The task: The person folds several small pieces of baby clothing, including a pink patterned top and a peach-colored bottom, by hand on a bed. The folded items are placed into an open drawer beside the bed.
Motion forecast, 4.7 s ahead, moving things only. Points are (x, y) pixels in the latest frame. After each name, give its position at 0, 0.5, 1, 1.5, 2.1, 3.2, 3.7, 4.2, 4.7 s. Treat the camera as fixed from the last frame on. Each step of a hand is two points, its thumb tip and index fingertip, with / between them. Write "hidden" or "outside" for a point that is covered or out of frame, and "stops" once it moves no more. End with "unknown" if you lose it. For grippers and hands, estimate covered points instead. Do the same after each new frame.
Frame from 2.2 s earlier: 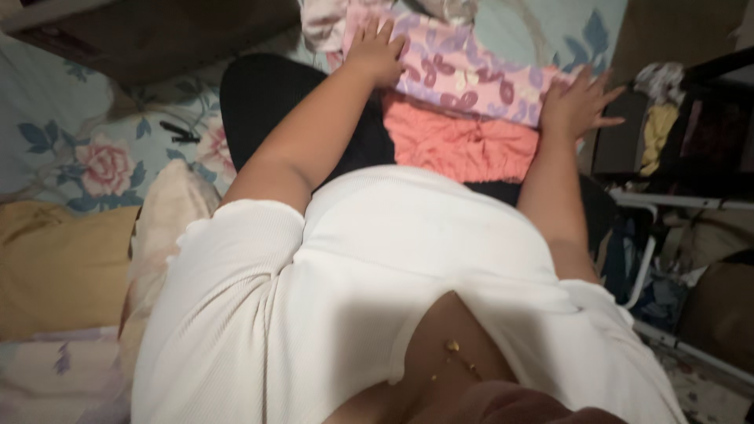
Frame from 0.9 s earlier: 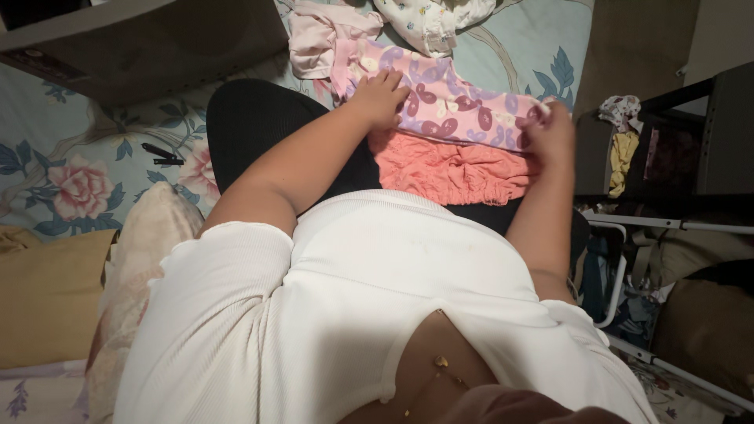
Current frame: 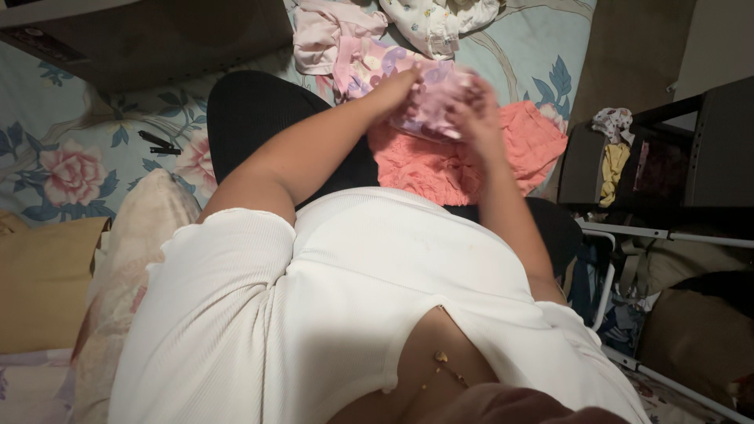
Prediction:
left hand: (421, 64)/(425, 87) (403, 111)/(399, 82) (413, 106)/(400, 100) (401, 81)/(399, 76) (401, 83)/(409, 61) (431, 93)/(435, 83) (418, 101)/(418, 95) (421, 101)/(416, 96) (414, 65)/(414, 65)
right hand: (461, 105)/(475, 81) (428, 124)/(447, 88) (426, 130)/(441, 94) (427, 128)/(445, 93) (426, 128)/(443, 92) (427, 126)/(436, 93) (418, 137)/(421, 106) (416, 140)/(421, 109) (413, 143)/(423, 103)

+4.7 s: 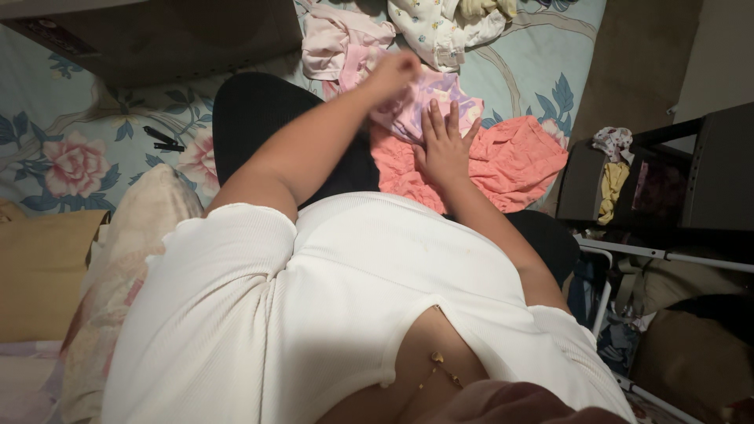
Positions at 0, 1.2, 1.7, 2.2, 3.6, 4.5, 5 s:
pink and purple patterned baby garment: (415, 97) (385, 96) stops
pale pink baby garment: (339, 39) (375, 22) (402, 77) (424, 98) (426, 92) (415, 87) (414, 88)
left hand: (418, 72)/(419, 73) outside (432, 65)/(436, 63) (435, 76)/(445, 76) (435, 123)/(439, 119) (447, 127)/(451, 119) (444, 132)/(446, 126)
right hand: (415, 148)/(426, 110) (417, 152)/(426, 112) (416, 143)/(431, 110) (420, 148)/(421, 136) (503, 119)/(513, 117) (442, 137)/(460, 117) (453, 133)/(455, 127)

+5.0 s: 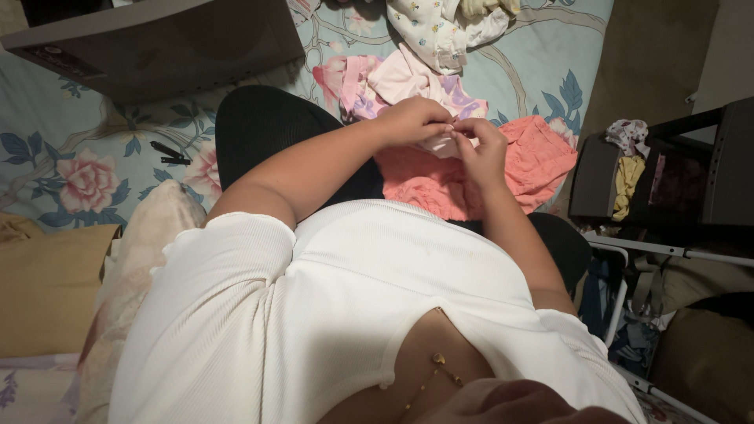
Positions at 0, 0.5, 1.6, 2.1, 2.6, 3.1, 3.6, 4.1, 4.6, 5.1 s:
pale pink baby garment: (412, 90) (414, 90) (422, 100) (431, 112) (437, 120) (431, 111) (432, 114) (433, 116) (442, 113) (451, 111)
grey baby garment: hidden hidden outside outside outside outside outside outside (356, 13) (370, 15)
white and teal card tag: hidden hidden hidden hidden (467, 80) outside (380, 22) (390, 39) (399, 54) (399, 54)
left hand: (446, 132)/(448, 126) (449, 133)/(444, 132) outside (457, 71)/(479, 51) (455, 79)/(477, 62) outside outside (427, 23)/(433, 9) (385, 33)/outside (392, 39)/(397, 11)
right hand: (454, 132)/(456, 126) (454, 142)/(458, 134) (462, 137)/(463, 131) (461, 133)/(460, 123) (465, 127)/(466, 122) (468, 126)/(468, 121) (467, 126)/(467, 122) (464, 124)/(469, 120) (494, 123)/(501, 113) (514, 110)/(520, 103)

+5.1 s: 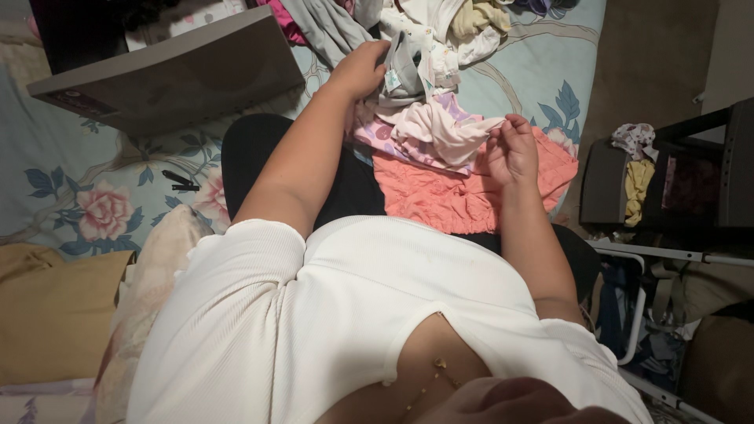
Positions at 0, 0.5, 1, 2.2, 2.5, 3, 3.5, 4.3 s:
pale pink baby garment: (445, 130) (456, 129) (452, 123) (423, 127) (428, 119) stops
grey baby garment: (359, 49) (358, 47) (357, 48) (373, 40) stops
left hand: (384, 67)/(387, 42) (384, 70)/(388, 47) (390, 67)/(392, 37) (434, 156)/(432, 153) (431, 152)/(430, 147) stops
right hand: (507, 124)/(511, 117) (542, 120)/(538, 117) (523, 126)/(532, 118) (444, 158)/(443, 154) (446, 154)/(446, 148) (448, 152)/(449, 138) (442, 151)/(442, 143) (443, 151)/(445, 148)

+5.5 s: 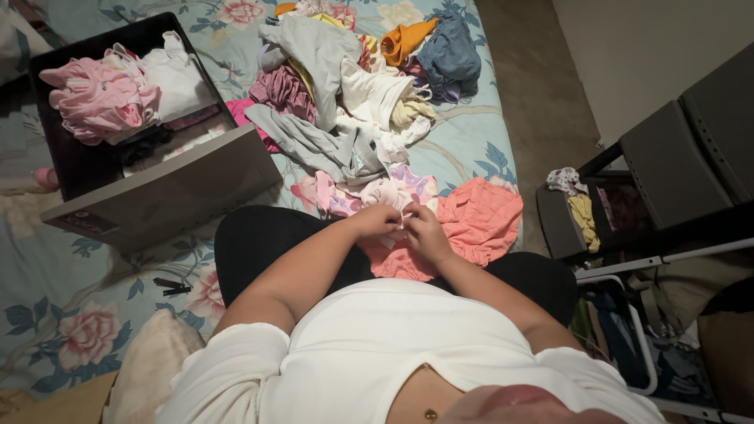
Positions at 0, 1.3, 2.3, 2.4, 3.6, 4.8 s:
pink and purple patterned baby garment: (359, 198) (359, 198) (359, 198) (359, 198) (369, 209) (401, 207)
pale pink baby garment: (386, 198) (391, 200) (472, 190) (470, 187) (461, 189) (471, 197)
grey baby garment: (324, 146) (324, 146) (313, 150) (313, 149) (256, 127) (256, 127)
left hand: (396, 229)/(397, 224) (412, 224)/(406, 218) (360, 189)/(351, 156) (359, 191)/(344, 154) (337, 197)/(326, 192) (403, 219)/(391, 185)
right hand: (408, 230)/(404, 221) (431, 216)/(429, 210) (503, 189)/(513, 186) (491, 190)/(501, 186) (485, 190)/(482, 184) (444, 202)/(447, 189)

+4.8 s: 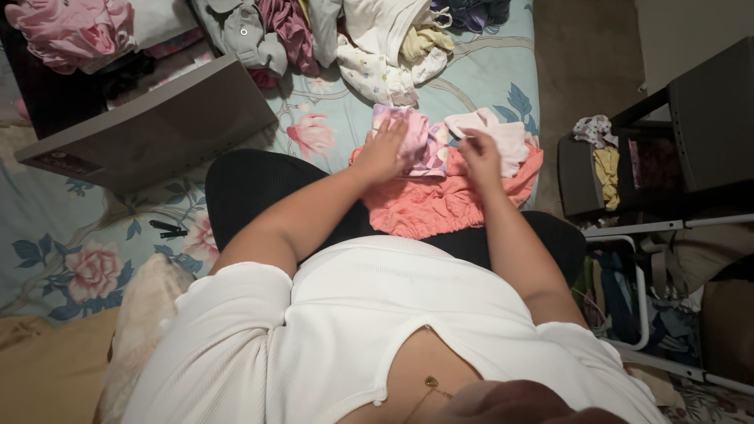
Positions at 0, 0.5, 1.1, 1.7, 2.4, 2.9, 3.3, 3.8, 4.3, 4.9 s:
pink and purple patterned baby garment: (412, 141) (420, 130) (418, 131) (412, 143) (409, 150) (410, 152) (390, 141) (390, 132) (376, 126) (376, 126)
pale pink baby garment: (495, 137) (495, 137) (495, 137) (495, 137) (495, 137) (495, 137) (495, 137) (490, 137) (457, 137) (452, 144)
left hand: (415, 160)/(404, 121) (438, 165)/(422, 120) (435, 185)/(440, 148) (393, 123)/(373, 106) (409, 125)/(398, 120) (407, 140)/(401, 120) (371, 109)/(344, 86) (418, 145)/(419, 118) (436, 156)/(439, 154) (434, 161)/(432, 152)
right hand: (461, 144)/(466, 129) (434, 171)/(439, 158) (439, 155)/(444, 152) (439, 156)/(444, 153) (434, 161)/(440, 153) (435, 163)/(440, 155) (450, 156)/(452, 150) (445, 153)/(443, 148) (441, 161)/(442, 152) (447, 158)/(442, 146)

